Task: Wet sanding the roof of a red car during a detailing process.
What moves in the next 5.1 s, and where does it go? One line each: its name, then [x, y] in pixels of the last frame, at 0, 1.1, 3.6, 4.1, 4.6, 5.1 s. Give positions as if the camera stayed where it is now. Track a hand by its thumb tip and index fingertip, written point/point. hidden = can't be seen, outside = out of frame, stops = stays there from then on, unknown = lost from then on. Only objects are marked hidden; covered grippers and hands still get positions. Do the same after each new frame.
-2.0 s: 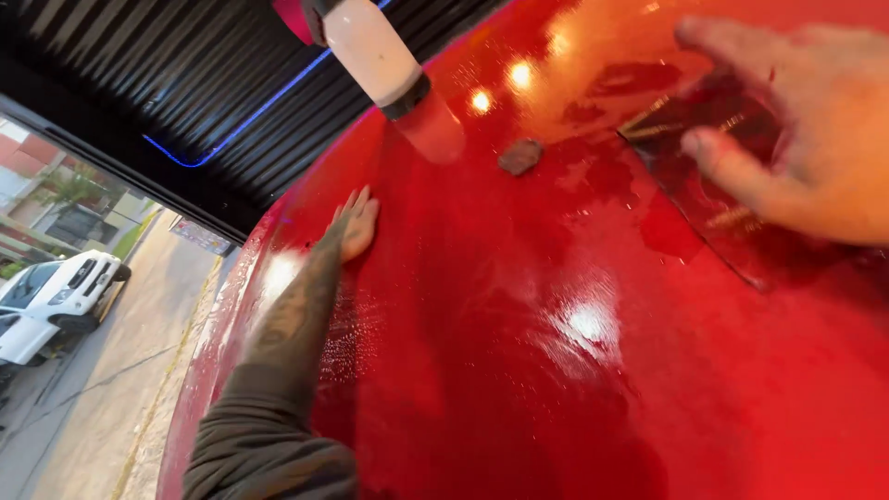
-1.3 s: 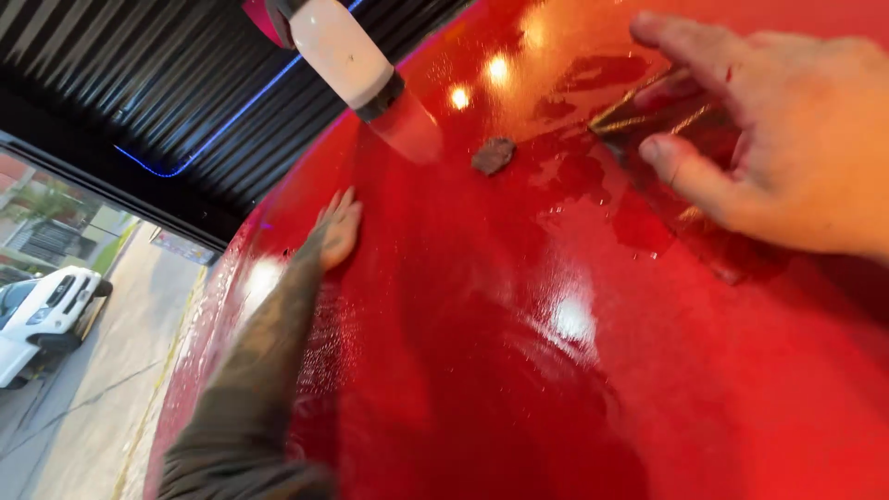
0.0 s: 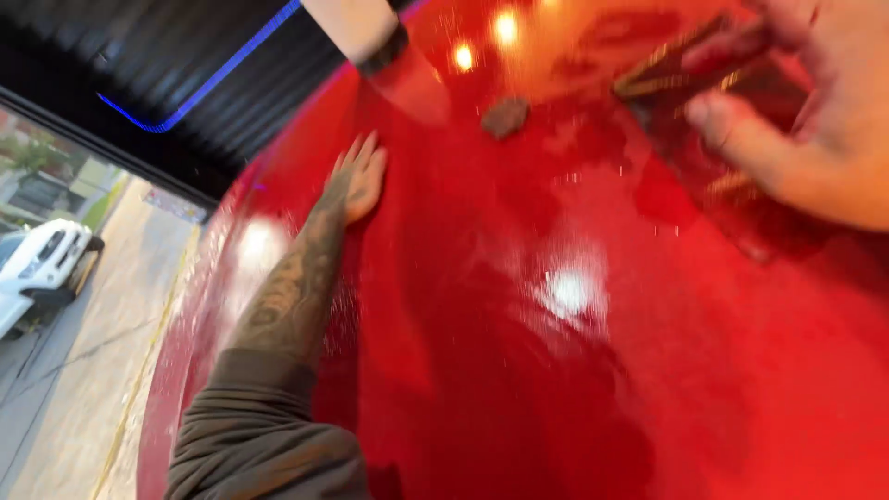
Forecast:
left hand: [371, 169]/[362, 149] [426, 190]/[426, 151] unknown
right hand: [693, 97]/outside [673, 90]/outside [428, 165]/[428, 130] [406, 192]/[394, 153] [430, 158]/[424, 123] [428, 198]/[415, 156]

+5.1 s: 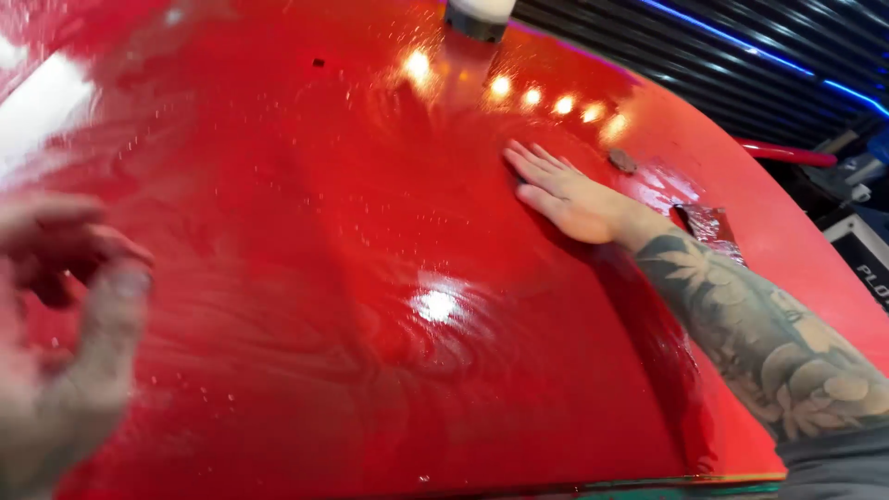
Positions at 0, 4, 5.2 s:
left hand: [129, 265]/[89, 230] [151, 428]/[165, 363] [240, 371]/[221, 325]
right hand: [523, 192]/[509, 149] [620, 350]/[625, 292] [628, 419]/[627, 346]

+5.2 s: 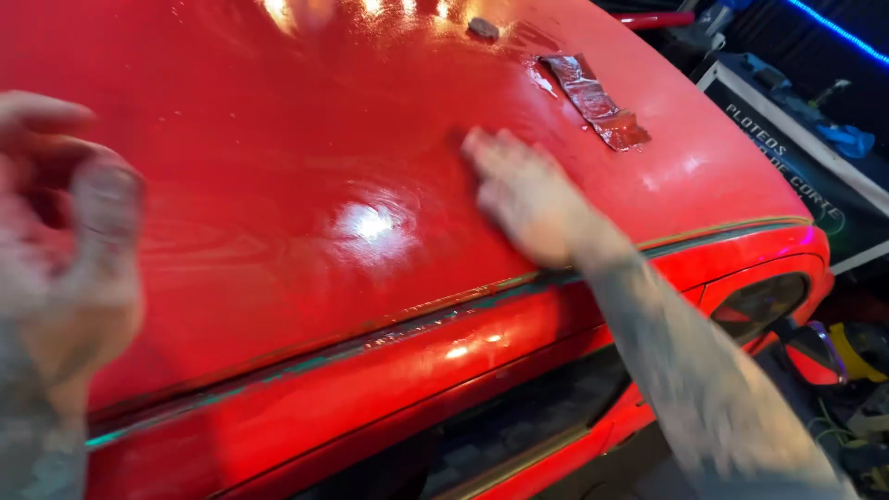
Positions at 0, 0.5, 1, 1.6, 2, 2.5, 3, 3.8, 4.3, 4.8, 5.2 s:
left hand: [113, 194]/[79, 168] [156, 214]/[95, 153] [136, 218]/[76, 161] [141, 217]/[93, 158] [139, 201]/[97, 152] [91, 159]/[54, 109] [105, 139]/[45, 99] [144, 158]/[54, 100] [135, 151]/[67, 100] [104, 146]/[31, 91] [118, 162]/[28, 101]
right hand: [488, 197]/[473, 146] [497, 180]/[497, 134] [463, 218]/[446, 157] [436, 165]/[420, 117] [411, 86]/[404, 52] [383, 84]/[364, 48] [327, 25]/outside [276, 19]/outside [237, 23]/outside [296, 69]/[271, 24] [273, 84]/[261, 38]

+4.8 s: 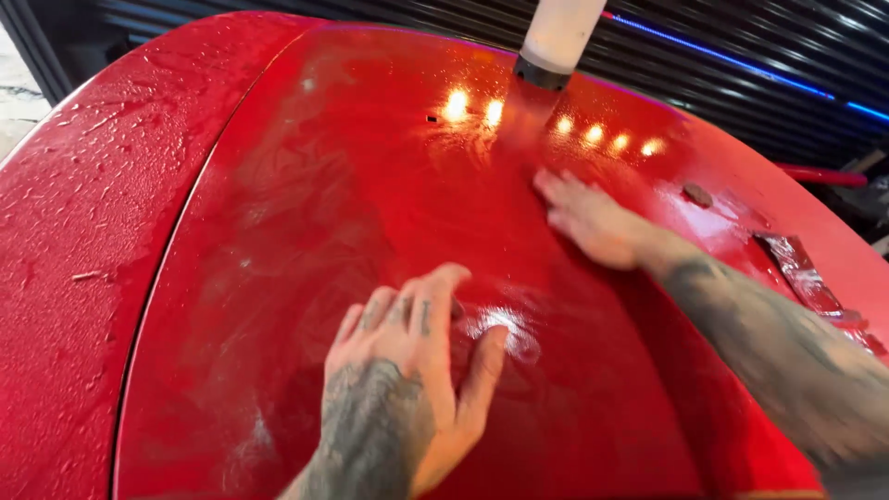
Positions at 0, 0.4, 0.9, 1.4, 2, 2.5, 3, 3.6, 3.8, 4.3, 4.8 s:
round abrasive disc with center hole: hidden hidden hidden hidden hidden [681, 417] [612, 441] [674, 433] [693, 430] [741, 424] hidden
left hand: [500, 332]/[457, 271] [517, 356]/[467, 288] [549, 395]/[487, 306] [546, 420]/[490, 331] [545, 445]/[495, 356] [546, 441]/[497, 353] [559, 429]/[501, 345] [562, 441]/[514, 351] [551, 423]/[495, 339] [560, 443]/[508, 350] [520, 405]/[479, 330]
right hand: [552, 217]/[538, 174] [532, 228]/[530, 186] [575, 384]/[554, 307] [556, 386]/[560, 312] [586, 392]/[601, 327] [683, 401]/[683, 360] [618, 419]/[632, 362] [543, 427]/[541, 359] [624, 418]/[636, 361] [730, 408]/[738, 363] [738, 405]/[731, 358]

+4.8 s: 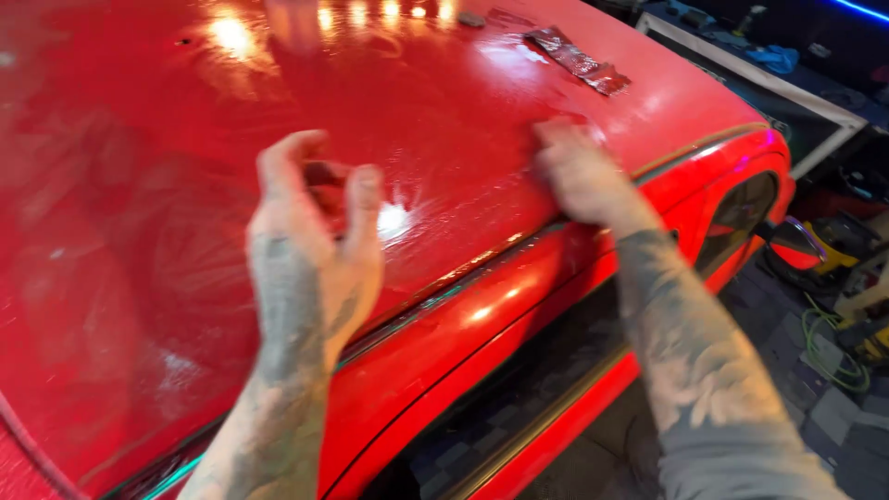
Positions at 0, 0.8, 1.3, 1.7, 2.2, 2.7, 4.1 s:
round abrasive disc with center hole: hidden hidden hidden hidden [552, 169] [501, 192] [496, 193]
left hand: [362, 166]/[313, 136] [386, 171]/[336, 137] [394, 167]/[346, 131] [396, 155]/[349, 131] [408, 166]/[352, 130] [404, 157]/[346, 123] [410, 159]/[354, 123]
right hand: [548, 149]/[539, 126] [396, 261]/[378, 223] [439, 244]/[426, 189] [516, 183]/[510, 144] [528, 160]/[538, 146] [480, 189]/[491, 174] [473, 188]/[473, 174]

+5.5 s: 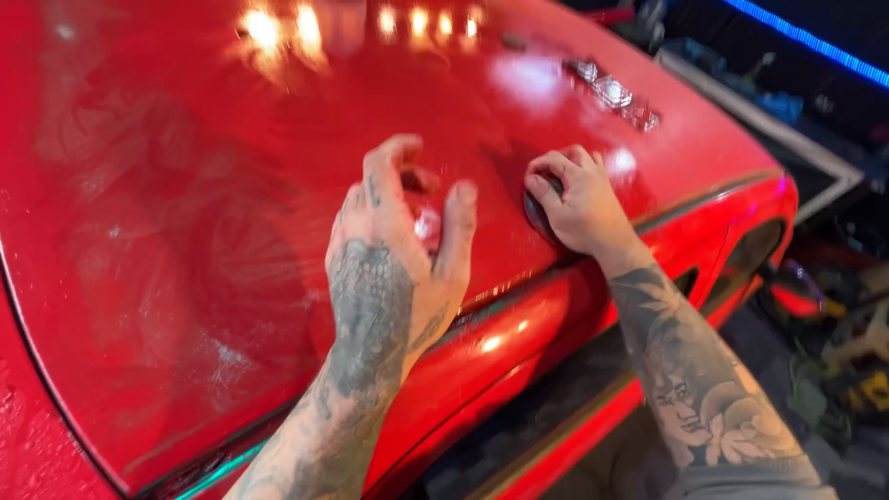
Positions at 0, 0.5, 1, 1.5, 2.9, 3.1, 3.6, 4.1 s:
round abrasive disc with center hole: [546, 203] [537, 208] [582, 136] stops
small gray-brown clay piece: hidden hidden [564, 176] hidden [479, 237] [509, 222] [550, 223] [592, 225]
left hand: [467, 180]/[414, 132] [469, 196]/[426, 146] [414, 201]/[368, 168] [405, 186]/[357, 156] [392, 178]/[349, 146] [385, 174]/[338, 142] [390, 171]/[344, 142] [403, 186]/[364, 159]
right hand: [518, 186]/[518, 177] [518, 216]/[515, 204] [589, 241]/[571, 189] [548, 134]/[536, 92] [471, 306]/[491, 226] [504, 281]/[539, 219] [516, 286]/[555, 233] [540, 288]/[559, 238]

